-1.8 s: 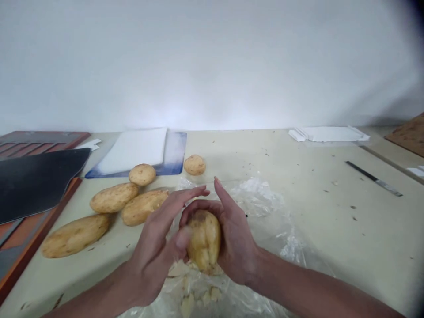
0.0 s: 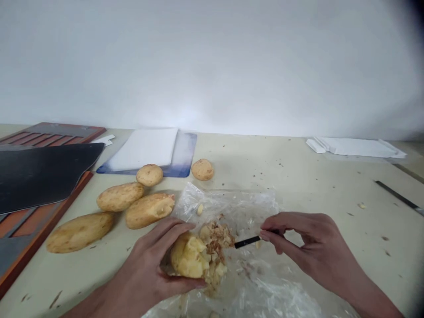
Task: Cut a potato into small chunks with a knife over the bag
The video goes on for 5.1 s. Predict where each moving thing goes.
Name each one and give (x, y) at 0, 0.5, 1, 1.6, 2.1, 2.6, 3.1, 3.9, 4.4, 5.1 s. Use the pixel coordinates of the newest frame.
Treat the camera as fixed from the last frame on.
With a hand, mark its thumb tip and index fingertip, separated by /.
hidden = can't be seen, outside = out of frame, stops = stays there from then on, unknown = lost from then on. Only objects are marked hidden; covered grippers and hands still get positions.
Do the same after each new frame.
partly cut yellow potato: (187, 256) (191, 272) (185, 279) (175, 285) (190, 290) outside outside outside (165, 301) (162, 306)
small thin black knife: (256, 238) (246, 268) (248, 282) (240, 255) (240, 240) (233, 250) (250, 213) (252, 225) (220, 270) hidden
left hand: (198, 278)/(194, 228) (205, 310)/(202, 237) (206, 309)/(201, 252) (197, 310)/(195, 261) outside/(198, 261) (232, 272)/(245, 265) unknown
right hand: (261, 231)/(264, 233) (245, 266)/(242, 270) (226, 275)/(221, 274) (221, 264)/(212, 262) (230, 251)/(216, 247) (230, 274)/(221, 271) (261, 228)/(249, 227) (257, 242)/(250, 248) (191, 289)/(184, 308) (187, 287)/(189, 301)

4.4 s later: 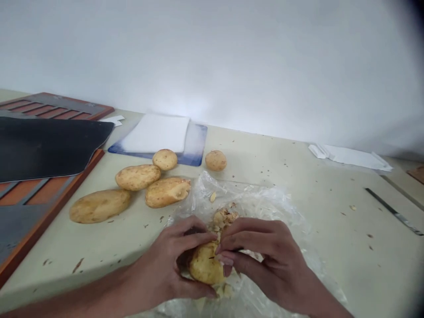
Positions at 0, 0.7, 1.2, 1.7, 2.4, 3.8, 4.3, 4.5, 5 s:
partly cut yellow potato: (206, 263) (202, 268) (202, 278) (227, 314) outside (220, 270) (218, 267) (218, 265) (219, 269)
small thin black knife: (222, 255) hidden hidden (238, 298) (232, 294) hidden hidden hidden hidden
left hand: (216, 306)/(223, 242) (218, 300)/(224, 249) (220, 298)/(215, 267) (227, 306)/(223, 276) (216, 305)/(211, 271) (222, 286)/(221, 247) (221, 283)/(215, 251) (220, 284)/(215, 249) (222, 288)/(220, 257)
right hand: (222, 258)/(219, 271) (216, 257)/(217, 269) (236, 281)/(228, 293) outside (239, 308)/outside (233, 262)/(239, 282) (229, 265)/(238, 278) (230, 265)/(241, 276) (225, 263)/(239, 271)

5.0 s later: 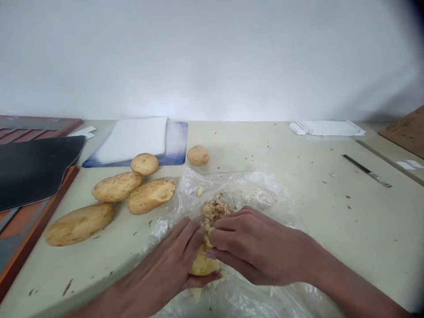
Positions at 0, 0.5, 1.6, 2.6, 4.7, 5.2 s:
partly cut yellow potato: (203, 259) (203, 258) (208, 250) (200, 251) hidden hidden
small thin black knife: hidden (218, 247) (223, 248) (229, 236) stops
left hand: (218, 274)/(211, 246) (218, 274)/(210, 238) (194, 247)/(210, 227) (218, 256)/(209, 231) unknown
right hand: (212, 251)/(227, 256) (220, 248)/(239, 256) (234, 240)/(227, 259) (229, 240)/(252, 252) (230, 229)/(253, 244) (229, 230)/(250, 249)

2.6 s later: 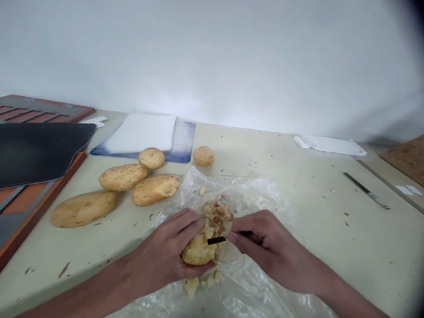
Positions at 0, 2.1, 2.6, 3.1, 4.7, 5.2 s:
partly cut yellow potato: (198, 249) hidden hidden (208, 250) stops
small thin black knife: (229, 237) (228, 234) (228, 236) (239, 235) (232, 245) (233, 242)
right hand: (229, 240)/(251, 254) (230, 230)/(251, 247) (229, 231)/(249, 251) (232, 235)/(257, 256) (229, 237)/(250, 256) (230, 240)/(248, 259)

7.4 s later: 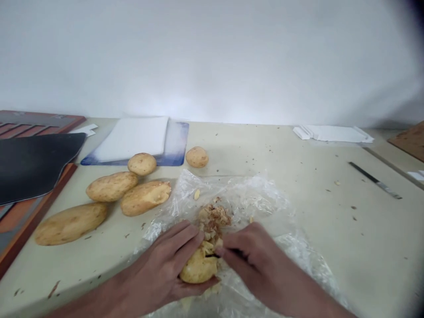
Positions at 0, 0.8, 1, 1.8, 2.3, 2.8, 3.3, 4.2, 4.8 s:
small thin black knife: (223, 254) (232, 255) (230, 256) (246, 238) (230, 258) (231, 248) (227, 258) (232, 258) (226, 258)
left hand: (216, 279)/(207, 244) (217, 276)/(203, 247) (216, 275)/(202, 248) (216, 273)/(203, 248) (216, 276)/(202, 251) (216, 274)/(203, 251) (217, 272)/(203, 250) (218, 272)/(202, 254) (217, 273)/(202, 256)
right hand: (225, 245)/(244, 267) (232, 244)/(252, 269) (230, 247)/(247, 271) (235, 237)/(258, 260) (230, 248)/(253, 271) (228, 246)/(243, 267) (226, 251)/(244, 271) (233, 254)/(255, 279) (231, 254)/(247, 280)

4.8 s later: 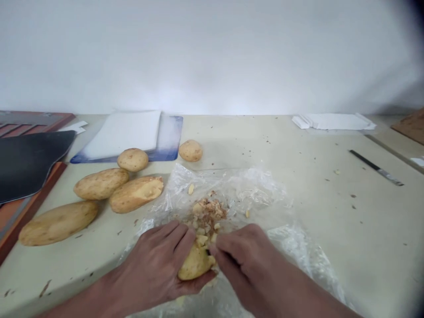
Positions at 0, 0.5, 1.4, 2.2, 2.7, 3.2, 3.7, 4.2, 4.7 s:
partly cut yellow potato: (195, 262) (196, 264) (194, 266) (195, 265) (189, 261) (182, 257) (177, 255) (182, 257) (180, 249)
small thin black knife: (219, 253) (234, 236) (223, 250) (225, 245) (221, 246) (220, 246) (225, 237) (219, 242) (217, 229)
right hand: (224, 248)/(240, 274) (225, 238)/(247, 260) (222, 246)/(241, 267) (224, 245)/(247, 263) (222, 248)/(252, 261) (221, 246)/(228, 269) (224, 236)/(247, 259) (218, 240)/(246, 258) (219, 235)/(230, 253)

